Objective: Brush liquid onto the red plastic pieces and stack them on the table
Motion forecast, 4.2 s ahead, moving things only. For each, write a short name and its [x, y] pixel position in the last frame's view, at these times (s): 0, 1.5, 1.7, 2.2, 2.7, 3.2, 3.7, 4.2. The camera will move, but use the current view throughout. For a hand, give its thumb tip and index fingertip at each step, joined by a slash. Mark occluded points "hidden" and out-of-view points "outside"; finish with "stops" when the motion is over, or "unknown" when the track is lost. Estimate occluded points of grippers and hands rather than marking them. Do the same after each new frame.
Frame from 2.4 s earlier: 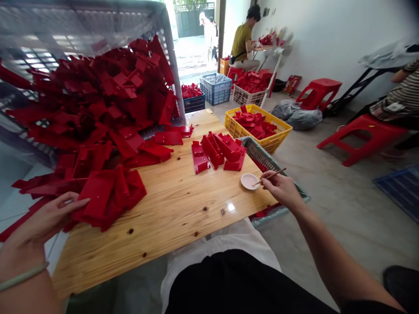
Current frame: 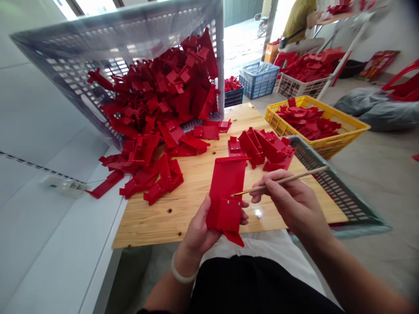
thin wooden brush: [280, 181] [282, 182] [311, 180] [387, 192] [405, 192] [338, 185] [340, 188] [337, 184]
red plastic piece: [227, 198] [227, 194] [226, 175] [239, 138] hidden hidden hidden hidden
red plastic piece: hidden hidden hidden [323, 144] [323, 144] [323, 144] [298, 140] hidden
left hand: [208, 193]/[240, 200] [211, 188]/[239, 196] [218, 167]/[232, 170] [241, 138]/[238, 137] [264, 138]/[264, 134] [228, 179]/[227, 176] [289, 136]/[286, 138] [221, 155]/[219, 151]
right hand: [267, 182]/[262, 183] [272, 181]/[267, 183] [299, 176]/[291, 177] [368, 187]/[353, 185] [375, 183]/[365, 184] [320, 182]/[320, 185] [325, 185]/[322, 189] [320, 182]/[319, 185]

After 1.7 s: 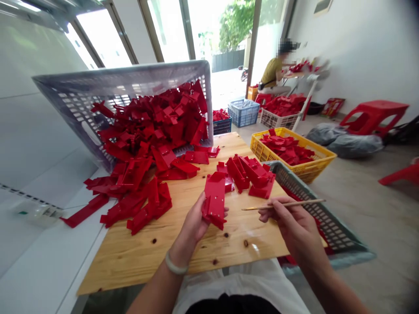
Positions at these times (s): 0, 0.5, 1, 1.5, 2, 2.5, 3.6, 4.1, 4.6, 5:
thin wooden brush: [283, 205] [343, 216] [358, 216] [312, 210] [314, 213] [312, 209] hidden [312, 210] [312, 211] [297, 221]
red plastic piece: [215, 200] [227, 164] hidden hidden hidden hidden hidden hidden hidden hidden
red plastic piece: hidden [277, 177] [277, 177] [277, 177] [274, 168] hidden hidden hidden hidden hidden
red plastic piece: hidden hidden hidden hidden hidden hidden [165, 203] [161, 197] [195, 213] [211, 229]
left hand: [207, 192]/[220, 194] [229, 163]/[226, 162] [247, 165]/[248, 161] [216, 204]/[216, 200] [269, 164]/[268, 165] [209, 180]/[208, 176] [162, 204]/[163, 210] [162, 191]/[159, 181] [187, 203]/[204, 202] [200, 214]/[212, 205]
right hand: [273, 202]/[269, 202] [328, 212]/[320, 210] [334, 208]/[330, 209] [297, 207]/[299, 210] [302, 210]/[301, 214] [298, 207]/[299, 210] unknown

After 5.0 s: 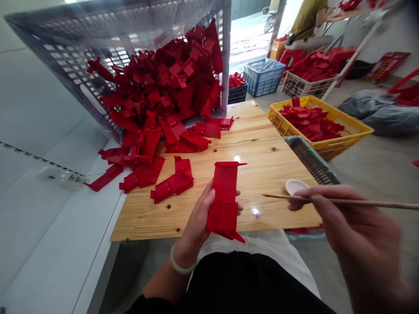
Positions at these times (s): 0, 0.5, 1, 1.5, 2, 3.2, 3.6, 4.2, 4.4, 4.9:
thin wooden brush: [340, 201] [293, 203] [295, 194] [284, 196] [283, 193] hidden [338, 185] [336, 182] [333, 183] [369, 184]
red plastic piece: [225, 201] [227, 201] [228, 203] [223, 204] [224, 203] [256, 162] stops
red plastic piece: [172, 186] [172, 186] [172, 186] [172, 186] [172, 186] [172, 186] [176, 185] [159, 174] [197, 180] [226, 190]
left hand: [215, 187]/[226, 179] [220, 197]/[222, 178] [218, 193]/[227, 182] [210, 188]/[242, 202] [212, 188]/[241, 203] [202, 167]/[202, 159] [173, 188]/[169, 180] [155, 174]/[163, 168] [182, 172]/[200, 173] [210, 178]/[235, 195]
right hand: [312, 194]/[305, 191] [257, 204]/[254, 203] [263, 195]/[260, 197] stops

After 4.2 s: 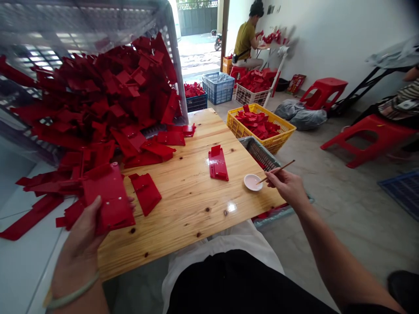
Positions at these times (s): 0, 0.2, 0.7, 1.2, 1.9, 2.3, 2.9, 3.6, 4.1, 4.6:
thin wooden brush: [276, 172] [274, 173] [290, 171] [252, 199] [245, 188] [241, 188] [237, 186] [260, 180] [270, 177] [277, 176]
red plastic piece: [109, 199] [156, 196] [184, 201] [186, 205] [189, 210] [192, 209] [191, 208] [203, 165] [203, 154] [203, 154]
left hand: [108, 198]/[119, 189] [143, 189]/[165, 186] [172, 191]/[201, 201] unknown
right hand: [264, 172]/[265, 177] [262, 173]/[266, 179] [267, 171]/[267, 172] [223, 204]/[217, 203] [227, 191]/[221, 191] [226, 190]/[221, 193] [225, 188]/[219, 192] [251, 180]/[247, 180] unknown

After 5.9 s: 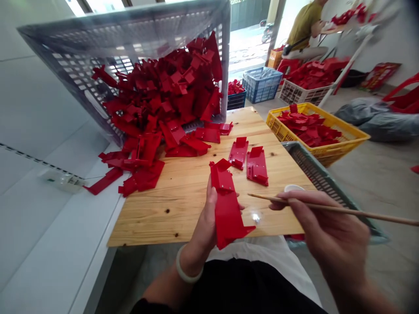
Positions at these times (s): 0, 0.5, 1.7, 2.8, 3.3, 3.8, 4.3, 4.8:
thin wooden brush: [334, 209] [288, 208] [291, 206] hidden [384, 205] [328, 192] [335, 189] [359, 187]
red plastic piece: [227, 205] [231, 208] [231, 206] [258, 159] stops
red plastic piece: [194, 144] [194, 144] [194, 144] [196, 147] [190, 151] [204, 188] [212, 198] [222, 206]
left hand: [213, 185]/[230, 187] [218, 185]/[222, 179] [222, 186]/[239, 192] [203, 137]/[197, 136] [189, 144]/[186, 145] [207, 195]/[201, 177] [206, 180]/[220, 186] [212, 188]/[234, 196]
right hand: [289, 201]/[284, 194] [255, 205]/[250, 198] [259, 202]/[255, 196] unknown

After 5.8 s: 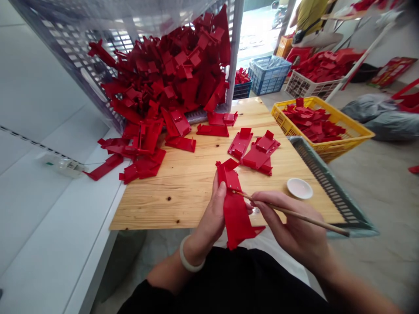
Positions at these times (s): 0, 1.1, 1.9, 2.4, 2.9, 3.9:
thin wooden brush: [288, 212] [300, 204] hidden hidden [340, 181] [338, 186]
red plastic piece: [236, 205] [235, 203] [253, 142] stops
red plastic piece: [181, 144] [181, 144] [181, 144] [192, 157] [194, 175] [215, 181]
left hand: [225, 178]/[224, 167] [219, 177]/[248, 189] [240, 131]/[237, 130] [196, 169]/[194, 167] [202, 179]/[193, 172] [206, 173]/[220, 172]
right hand: [258, 203]/[251, 199] [266, 199]/[262, 193] unknown

